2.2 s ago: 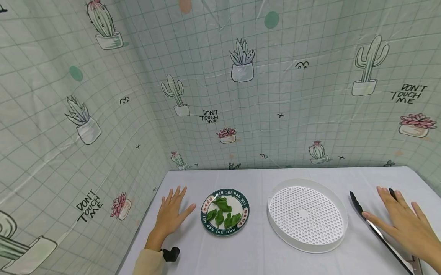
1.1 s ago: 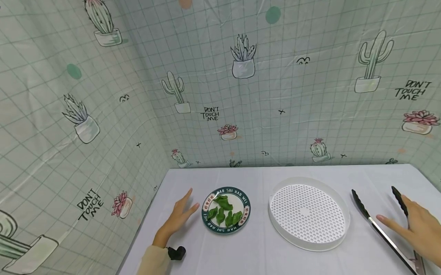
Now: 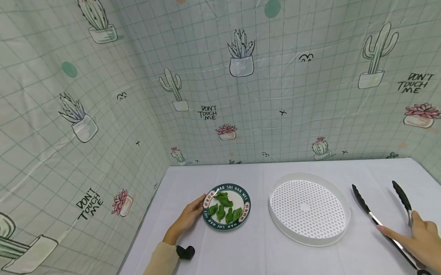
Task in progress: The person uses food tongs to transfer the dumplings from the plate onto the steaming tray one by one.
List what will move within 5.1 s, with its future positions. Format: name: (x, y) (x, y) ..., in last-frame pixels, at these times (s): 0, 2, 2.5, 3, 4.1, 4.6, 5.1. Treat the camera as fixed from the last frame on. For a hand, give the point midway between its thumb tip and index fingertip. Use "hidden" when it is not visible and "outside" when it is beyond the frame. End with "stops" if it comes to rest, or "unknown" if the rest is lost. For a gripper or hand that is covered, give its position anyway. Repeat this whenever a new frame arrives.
black and steel food tongs: (398, 229) hidden (354, 222) (300, 230) (263, 240) (259, 238) (259, 241)

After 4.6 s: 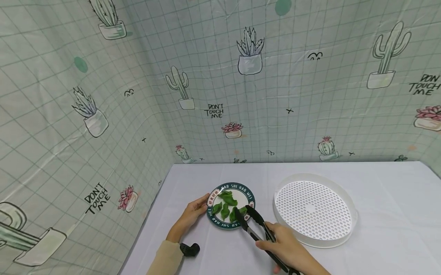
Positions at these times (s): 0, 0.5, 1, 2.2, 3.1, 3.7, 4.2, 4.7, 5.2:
black and steel food tongs: (265, 238) (264, 240) (263, 240) (294, 219) (319, 213) (317, 212) (320, 212) (304, 219) (277, 235)
green dumpling: (243, 212) (242, 212) (241, 210) (266, 182) (295, 183) (296, 184) (293, 187) stops
right hand: (262, 231) (262, 234) (260, 233) (289, 210) (315, 206) (314, 205) (315, 203) (298, 209) (272, 227)

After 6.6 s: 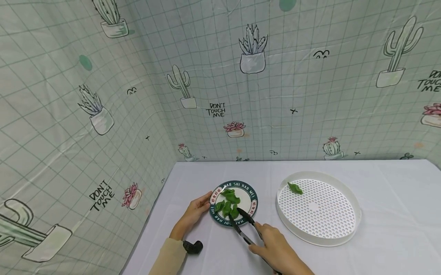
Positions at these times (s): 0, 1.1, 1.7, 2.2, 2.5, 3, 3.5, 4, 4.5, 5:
black and steel food tongs: (257, 240) (272, 233) (306, 230) (317, 229) (318, 227) (316, 226) (318, 225) (300, 231) (271, 233) (257, 234)
green dumpling: (234, 212) (245, 201) (275, 195) (287, 195) stops
right hand: (254, 233) (267, 225) (299, 220) (312, 221) (313, 220) (312, 219) (314, 218) (294, 221) (267, 226) (253, 228)

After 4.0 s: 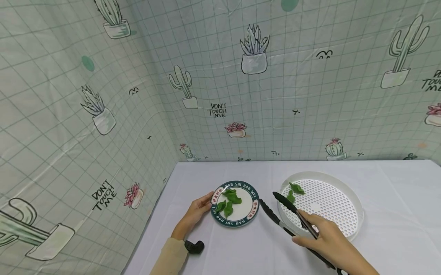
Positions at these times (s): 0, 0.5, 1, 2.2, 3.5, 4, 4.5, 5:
black and steel food tongs: (301, 231) (273, 233) (258, 234) (253, 235) (285, 230) (312, 228) (331, 225) (339, 218)
green dumpling: (229, 209) (229, 209) (229, 209) (228, 209) (254, 196) (281, 192) (302, 187) (313, 186)
right hand: (295, 222) (268, 226) (254, 228) (250, 228) (280, 222) (306, 220) (325, 215) (335, 211)

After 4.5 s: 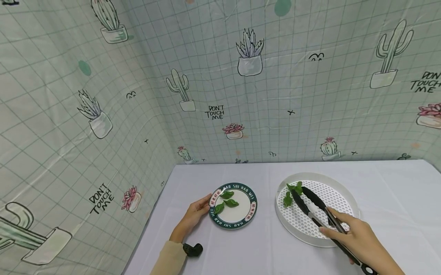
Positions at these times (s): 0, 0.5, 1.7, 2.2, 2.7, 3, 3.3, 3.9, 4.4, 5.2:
black and steel food tongs: (328, 225) (335, 218) (335, 215) (310, 214) (283, 220) (274, 221) (265, 222) (258, 220) (257, 220) (261, 223)
green dumpling: (298, 188) (309, 187) stops
right hand: (322, 215) (331, 211) (332, 207) (305, 206) (278, 212) (269, 215) (260, 215) (255, 214) (253, 214) (256, 217)

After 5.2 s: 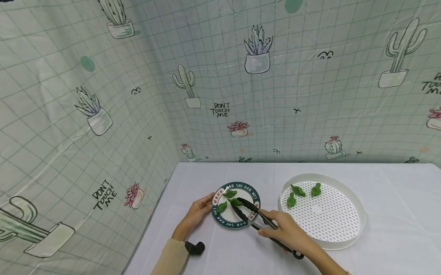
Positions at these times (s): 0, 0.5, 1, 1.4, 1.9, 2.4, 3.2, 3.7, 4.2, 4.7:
black and steel food tongs: (264, 225) (280, 230) (301, 233) (323, 233) (336, 232) (340, 230) (341, 229) (329, 225) (293, 227) (260, 231)
green dumpling: (236, 202) (245, 202) (265, 201) (286, 200) (302, 201) (307, 202) stops
right hand: (259, 218) (272, 222) (295, 225) (316, 224) (329, 224) (333, 223) (336, 222) (322, 217) (287, 218) (257, 224)

